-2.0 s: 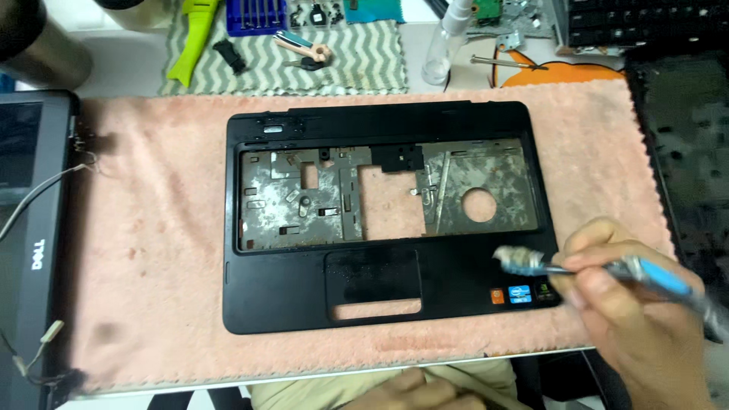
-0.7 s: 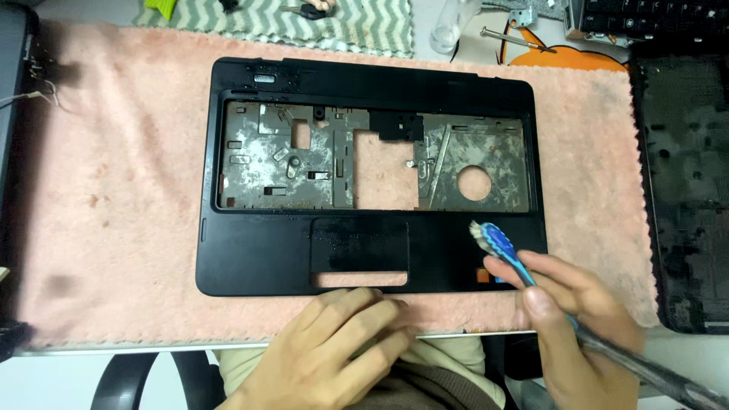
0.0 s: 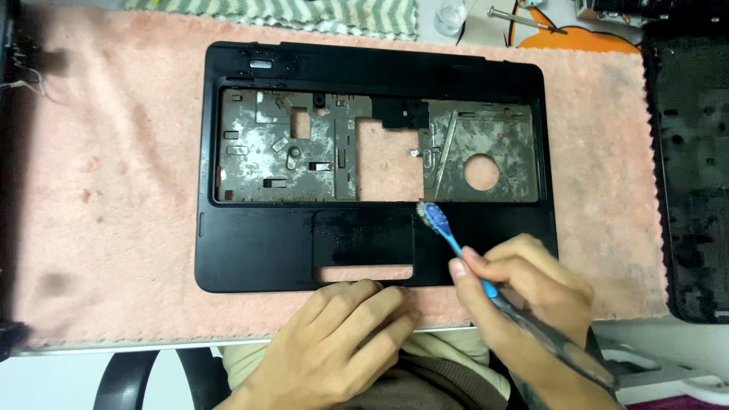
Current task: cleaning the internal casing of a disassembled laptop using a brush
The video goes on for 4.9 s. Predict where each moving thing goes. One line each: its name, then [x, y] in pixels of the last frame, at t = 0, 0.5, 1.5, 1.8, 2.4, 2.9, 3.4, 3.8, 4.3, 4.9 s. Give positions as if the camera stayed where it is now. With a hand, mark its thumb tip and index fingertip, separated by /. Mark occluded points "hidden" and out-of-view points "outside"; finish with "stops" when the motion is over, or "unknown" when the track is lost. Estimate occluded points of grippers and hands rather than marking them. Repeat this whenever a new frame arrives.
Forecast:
blue and grey toothbrush: [513, 311] [531, 325] [586, 322] [602, 317] [627, 323] [599, 306] [581, 336] [575, 358] [599, 368] [569, 354]
left hand: [398, 336]/[409, 317] [411, 337]/[416, 314] [411, 307]/[419, 301] [406, 301]/[416, 304] [411, 301]/[417, 289] [418, 310]/[433, 275] [416, 311]/[430, 278] [416, 312]/[423, 288] [416, 320]/[421, 302] [331, 302]/[266, 194]
right hand: [452, 262]/[460, 267] [477, 274]/[485, 291] [535, 265]/[551, 287] [555, 259]/[560, 290] [583, 264]/[591, 298] [568, 252]/[576, 279] [551, 307]/[539, 315] [545, 317]/[540, 332] [548, 315]/[562, 334] [512, 315]/[531, 339]

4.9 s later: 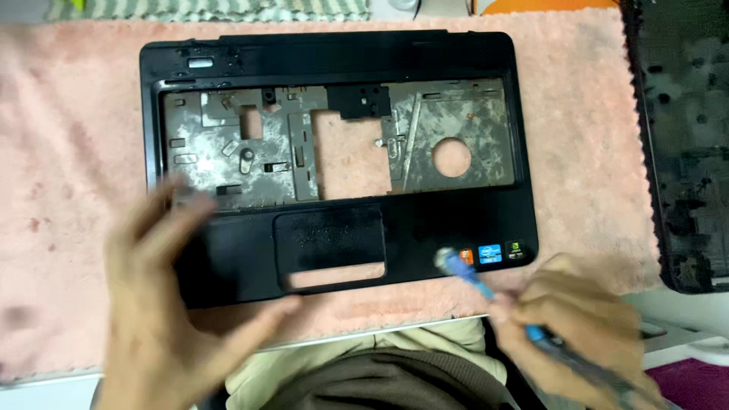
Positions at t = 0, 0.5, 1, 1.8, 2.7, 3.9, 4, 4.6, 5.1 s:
blue and grey toothbrush: [544, 339] [527, 307] [529, 309] [481, 275] [375, 282] [433, 303] [478, 281] [583, 288] [429, 311]
left hand: [293, 305]/[201, 199] [273, 311]/[109, 168] [272, 305]/[126, 164] [272, 312]/[126, 167] [263, 314]/[105, 168] [269, 311]/[113, 174] [268, 312]/[113, 174] [253, 316]/[94, 176] [249, 319]/[88, 175]
right hand: [485, 302]/[506, 325] [456, 269]/[473, 287] [462, 294]/[481, 311] [410, 247]/[430, 267] [311, 248]/[337, 267] [358, 285]/[382, 298] [414, 279]/[427, 287] [558, 287]/[542, 282] [365, 302]/[389, 317]

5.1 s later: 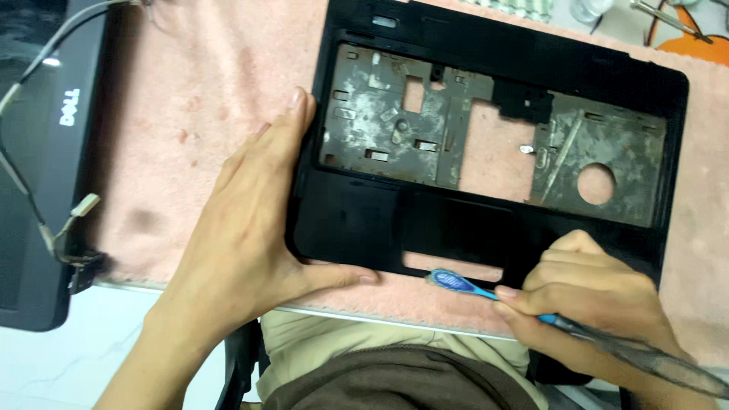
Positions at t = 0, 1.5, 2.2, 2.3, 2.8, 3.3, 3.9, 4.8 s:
blue and grey toothbrush: [569, 327] [437, 290] [411, 217] [404, 224] [406, 146] [415, 66] outside [493, 37]
left hand: [373, 284]/[295, 103] [364, 286]/[287, 107] [357, 291]/[281, 109] [356, 297]/[279, 108] [358, 292]/[265, 98] [361, 282]/[269, 92] [366, 268]/[302, 104] [371, 263]/[321, 116]
right hand: [490, 299]/[515, 321] [374, 274]/[410, 286] [340, 212]/[389, 228] [331, 223]/[382, 231] [332, 146]/[368, 160] [350, 88]/[356, 94] outside/[411, 14] [431, 33]/[464, 48]

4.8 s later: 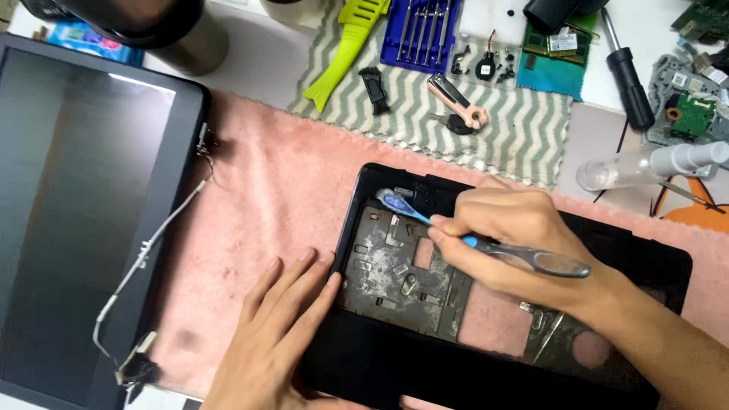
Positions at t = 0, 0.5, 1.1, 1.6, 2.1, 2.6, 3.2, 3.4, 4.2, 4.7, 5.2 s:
blue and grey toothbrush: [484, 246] [449, 236] [577, 291] outside outside [606, 309] [406, 248] [454, 271] [728, 387] outside outside
left hand: outside/[336, 278] outside/[335, 277] outside/[337, 283] [319, 319]/[343, 279] [291, 293]/[305, 270] [308, 315]/[332, 274] [351, 382]/[332, 277] [373, 402]/[332, 277] [286, 288]/[299, 270] [277, 279]/[286, 267] [295, 296]/[312, 273]
right hand: [432, 231]/[460, 248] [397, 222]/[425, 253] [517, 260]/[530, 286] [686, 316]/[703, 355] [708, 309]/[702, 349] [571, 254]/[574, 291] [396, 225]/[405, 257] [437, 235]/[443, 268] [690, 326]/[708, 300] [673, 406]/[671, 373] outside

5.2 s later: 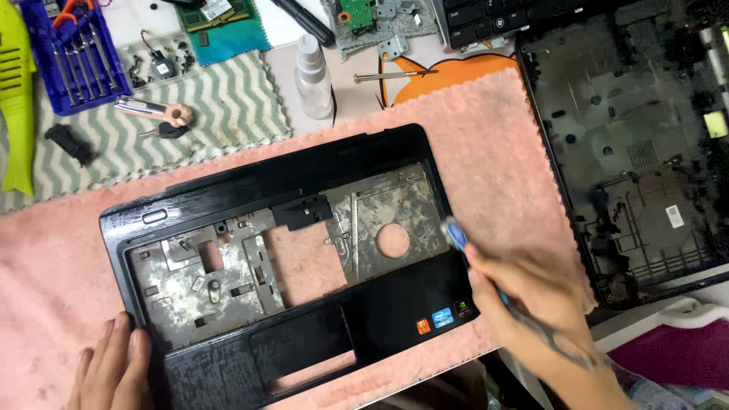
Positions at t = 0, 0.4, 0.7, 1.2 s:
blue and grey toothbrush: [510, 305] [482, 219] [470, 250] [432, 254]
left hand: [135, 367]/[144, 335] [145, 372]/[149, 332] [204, 400]/[143, 331] [131, 366]/[148, 333]
right hand: [474, 277]/[462, 257] [448, 193]/[437, 170] [429, 220]/[426, 199] [394, 222]/[383, 221]

